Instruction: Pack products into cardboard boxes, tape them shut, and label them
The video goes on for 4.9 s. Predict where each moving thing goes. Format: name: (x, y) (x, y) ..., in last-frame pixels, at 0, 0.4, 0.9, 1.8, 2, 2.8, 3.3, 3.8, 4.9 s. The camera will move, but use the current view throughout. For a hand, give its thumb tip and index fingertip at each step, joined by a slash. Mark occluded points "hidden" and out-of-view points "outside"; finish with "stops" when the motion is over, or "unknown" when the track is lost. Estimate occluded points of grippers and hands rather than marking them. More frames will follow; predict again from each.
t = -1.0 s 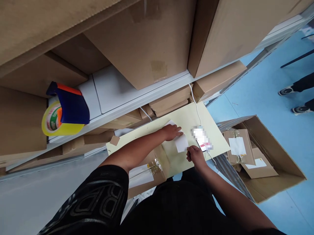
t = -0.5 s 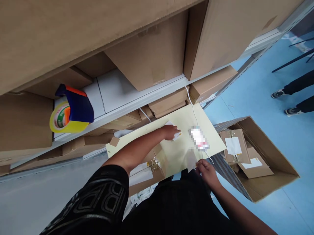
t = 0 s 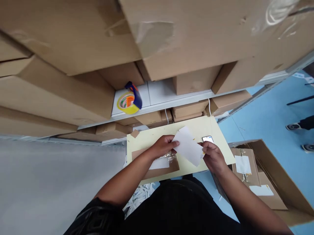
white shipping label: (189, 148) (163, 151) (148, 160) (151, 164) (151, 165) (153, 167) (141, 171) (137, 169) (137, 172)
left hand: (181, 142)/(181, 144) (152, 157)/(156, 158) (131, 171)/(136, 175) (131, 178)/(135, 179) (133, 180)/(136, 182) (134, 181)/(139, 183) (141, 175)/(145, 177) (139, 177)/(140, 181) (138, 180)/(137, 183)
right hand: (203, 148)/(204, 153) (167, 156)/(167, 155) (138, 171)/(141, 164) (143, 176)/(145, 170) (144, 178)/(146, 172) (147, 176)/(149, 174) (147, 176)/(148, 174) (144, 172)/(144, 175) (142, 173)/(144, 177)

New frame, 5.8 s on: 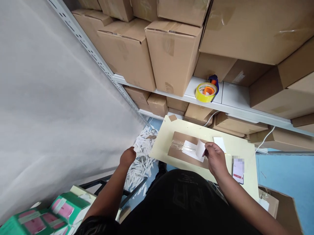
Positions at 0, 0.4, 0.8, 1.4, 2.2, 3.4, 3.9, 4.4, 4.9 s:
white shipping label: (200, 149) (192, 149) (199, 150) (195, 151) (197, 148) (191, 149) (189, 148) (191, 148) (205, 152)
taped brown cardboard parcel: (189, 150) (189, 150) (189, 150) (189, 150) (189, 150) (189, 150) (189, 150) (188, 148) (203, 152)
left hand: (134, 152)/(136, 150) (186, 160)/(184, 151) (189, 151)/(189, 151) (187, 148)/(186, 151) (190, 147)/(188, 150) (183, 145)/(178, 145) (179, 151)/(184, 147) (176, 146)/(174, 138) (189, 157)/(183, 148)
right hand: (206, 144)/(205, 147) (201, 145)/(199, 149) (212, 155)/(211, 155) (206, 157)/(206, 162) (207, 154)/(207, 161) (202, 154)/(201, 157) (196, 157)/(197, 150) (205, 157)/(206, 154) (224, 160)/(222, 153)

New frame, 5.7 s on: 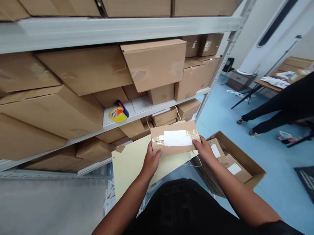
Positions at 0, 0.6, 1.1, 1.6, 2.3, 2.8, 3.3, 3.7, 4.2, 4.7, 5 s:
white shipping label: (178, 138) (226, 137) (270, 142) (272, 166) hidden hidden hidden hidden hidden hidden hidden
taped brown cardboard parcel: (175, 138) (225, 136) (270, 142) (257, 157) (222, 166) stops
left hand: (160, 148)/(155, 139) (209, 134)/(205, 128) (254, 130)/(250, 128) (243, 133)/(238, 132) (179, 155)/(178, 155) (135, 202)/(137, 198) outside outside unknown
right hand: (194, 140)/(194, 136) (242, 147)/(240, 145) (285, 158)/(284, 160) (281, 163)/(283, 164) (214, 138)/(212, 136) unknown

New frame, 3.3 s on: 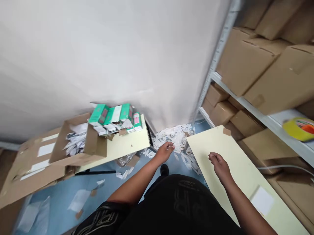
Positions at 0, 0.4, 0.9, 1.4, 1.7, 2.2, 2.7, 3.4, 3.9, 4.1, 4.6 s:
green and pink product box: (99, 115) (99, 115) (96, 114) (86, 110) (101, 110) (136, 118) (202, 147) (224, 156) (228, 154) (226, 154) (226, 158)
left hand: (174, 147)/(173, 145) (135, 142)/(135, 140) (98, 122)/(88, 116) (92, 119)/(78, 116) (100, 117)/(98, 114) (120, 124)/(135, 123) (175, 141)/(176, 141) (228, 159)/(232, 150) (226, 148)/(230, 148) (224, 146)/(229, 148) (225, 157)/(227, 154)

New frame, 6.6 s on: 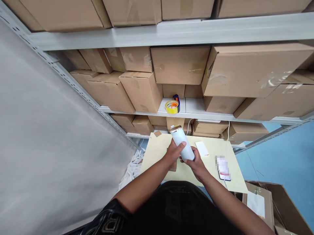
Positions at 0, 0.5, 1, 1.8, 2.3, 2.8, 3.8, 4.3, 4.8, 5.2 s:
green and pink product box: (173, 165) (173, 165) (173, 165) (173, 165) (173, 165) (173, 165) (172, 157) (173, 157) (175, 158) (176, 157)
pale blue bottle: (183, 144) (185, 146) (174, 150) (166, 156) (165, 158) (169, 155) (173, 145) (173, 145) (174, 152) (176, 152)
left hand: (184, 142)/(181, 139) (191, 149)/(183, 144) (181, 155)/(174, 148) (168, 163)/(169, 151) (161, 154)/(175, 159) (166, 148)/(177, 158) (166, 153)/(165, 156) (167, 153)/(167, 156) (170, 155)/(169, 158) (169, 155)/(168, 158)
right hand: (185, 159)/(187, 149) (189, 163)/(190, 152) (173, 167)/(181, 155) (168, 150)/(174, 145) (183, 138)/(171, 139) (180, 143)/(176, 136) (176, 145)/(181, 138) (174, 146)/(180, 138) (173, 156)/(176, 148) (174, 156)/(178, 148)

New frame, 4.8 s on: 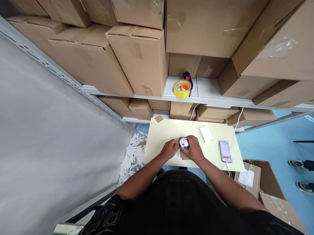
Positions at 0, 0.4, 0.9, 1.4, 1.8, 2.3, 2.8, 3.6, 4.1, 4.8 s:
green and pink product box: (184, 148) (184, 147) (185, 146) (184, 145) (186, 142) (185, 143) (185, 143) (162, 128) stops
blue tape dispenser with yellow tape roll: (183, 87) (183, 87) (183, 87) (183, 87) (183, 87) (183, 87) (183, 87) (183, 87) (183, 87) (188, 95)
left hand: (177, 145)/(176, 147) (177, 144)/(176, 148) (179, 146)/(181, 143) (177, 149)/(183, 142) (181, 147)/(181, 136) (182, 144)/(182, 136) (183, 144)/(181, 137) (164, 133)/(162, 126) (154, 142)/(152, 136) (145, 167)/(147, 163)
right hand: (181, 146)/(184, 138) (182, 146)/(185, 137) (192, 150)/(189, 140) (191, 152)/(187, 141) (189, 143)/(189, 140) (187, 145)/(187, 137) (192, 145)/(188, 144) (165, 137)/(165, 128) (181, 114)/(183, 111) (190, 100)/(195, 100)

